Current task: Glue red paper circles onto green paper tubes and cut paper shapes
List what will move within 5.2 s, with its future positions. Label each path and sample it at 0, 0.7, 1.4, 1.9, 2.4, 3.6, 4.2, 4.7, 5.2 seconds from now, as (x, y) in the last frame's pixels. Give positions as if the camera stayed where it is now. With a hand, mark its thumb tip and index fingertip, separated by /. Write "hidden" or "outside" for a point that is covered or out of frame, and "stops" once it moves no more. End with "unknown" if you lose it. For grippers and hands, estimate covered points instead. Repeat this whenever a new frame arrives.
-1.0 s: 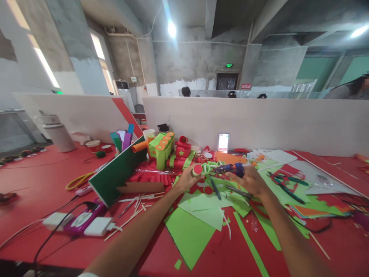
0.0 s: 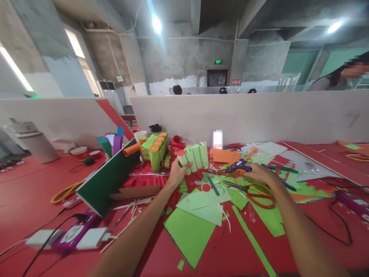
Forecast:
row of green paper tubes: (194, 157) (192, 159) (192, 159) (198, 164) stops
blue hot glue gun: (239, 167) (237, 168) (232, 171) (232, 171) hidden hidden hidden hidden hidden
red paper circle: hidden hidden hidden (203, 157) (198, 162) stops
left hand: (193, 163)/(188, 157) (191, 164)/(188, 157) (191, 165)/(188, 157) (196, 170)/(194, 162) (198, 172)/(195, 164) stops
right hand: (243, 175)/(245, 174) (219, 178)/(220, 175) (193, 182)/(192, 183) (201, 156)/(201, 155) (198, 160)/(199, 161) (199, 157)/(195, 159) (199, 163)/(193, 157) (196, 161)/(194, 158) (197, 165)/(193, 159)

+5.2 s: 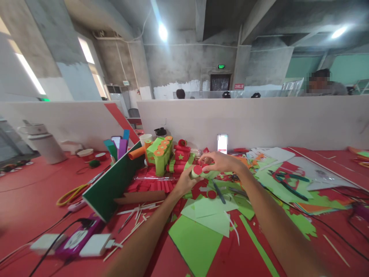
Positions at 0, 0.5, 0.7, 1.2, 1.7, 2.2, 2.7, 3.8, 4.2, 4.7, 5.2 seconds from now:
right hand: (203, 171)/(199, 164) (205, 166)/(200, 164) (206, 168)/(200, 164) (206, 174)/(204, 167) (204, 178)/(202, 168) (207, 176)/(200, 166) (207, 174)/(199, 164) (208, 172)/(198, 164) (208, 173)/(198, 166) (211, 172)/(201, 163) (215, 172)/(205, 163)

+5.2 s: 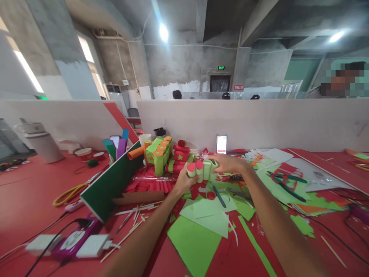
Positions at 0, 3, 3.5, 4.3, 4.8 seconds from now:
blue hot glue gun: hidden (248, 164) (243, 169) (252, 159) (238, 166)
red paper circle: (199, 165) (200, 163) (200, 163) (202, 166) (204, 174)
right hand: (214, 173)/(204, 163) (247, 169)/(246, 164) (242, 173)/(240, 165) (252, 167)/(252, 172) (235, 171)/(233, 171)

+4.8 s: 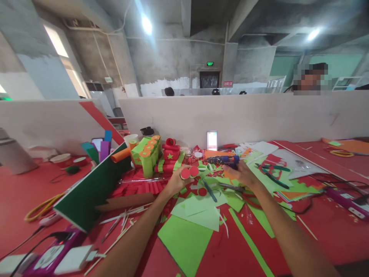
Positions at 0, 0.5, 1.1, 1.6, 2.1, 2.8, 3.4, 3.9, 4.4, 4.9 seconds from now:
blue hot glue gun: (227, 161) (224, 164) (221, 165) (220, 165) (223, 163) (227, 162) (229, 164) (229, 164) (226, 165) (223, 166)
right hand: (223, 166)/(222, 166) (220, 169)/(222, 172) (217, 170)/(223, 171) (217, 170)/(223, 172) (219, 168)/(224, 171) (224, 167)/(231, 172) (225, 169)/(234, 175) (226, 169)/(228, 172) (223, 171)/(229, 175) (219, 172)/(225, 174)

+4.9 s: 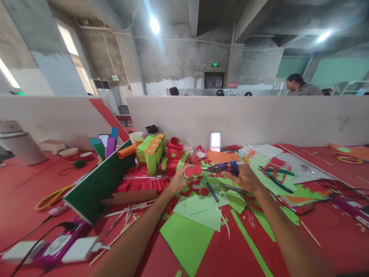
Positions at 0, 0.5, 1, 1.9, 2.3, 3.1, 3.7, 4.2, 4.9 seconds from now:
blue hot glue gun: (227, 167) (227, 167) (233, 163) (229, 165) (229, 165) (229, 165) (230, 160) (236, 160) (233, 171)
red paper circle: (197, 170) (197, 170) (197, 170) (198, 170) (198, 170) (198, 170) (198, 168) (193, 159) (192, 158)
left hand: (199, 180)/(197, 170) (200, 179)/(197, 171) (199, 180)/(197, 172) (199, 180)/(197, 171) (199, 180)/(197, 171) (199, 180)/(196, 170) (199, 179)/(196, 169) (197, 173)/(192, 168) (197, 172)/(192, 169)
right hand: (223, 172)/(228, 175) (223, 173)/(228, 175) (230, 170)/(234, 174) (226, 170)/(233, 175) (226, 171)/(229, 174) (228, 170)/(234, 174) (230, 166)/(231, 170) (239, 172)/(241, 170) (234, 176)/(238, 171)

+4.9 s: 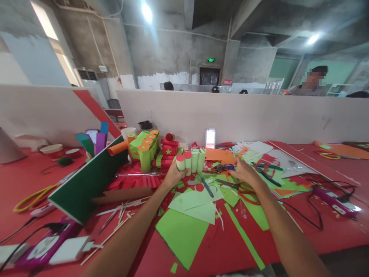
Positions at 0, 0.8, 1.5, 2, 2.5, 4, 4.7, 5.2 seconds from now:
row of green paper tubes: (191, 161) (192, 161) (192, 161) (192, 162) hidden (199, 172) stops
red paper circle: (187, 155) (189, 155) (188, 155) (189, 156) hidden (200, 171) stops
red paper circle: (199, 187) (199, 187) (200, 187) (202, 180) (206, 178) (208, 169) stops
right hand: (228, 172)/(231, 167) (200, 184)/(199, 186) (202, 185)/(201, 184) (205, 180)/(204, 178) (210, 179)/(209, 180) (208, 166)/(210, 168) (207, 167)/(208, 160) (207, 167)/(208, 160)

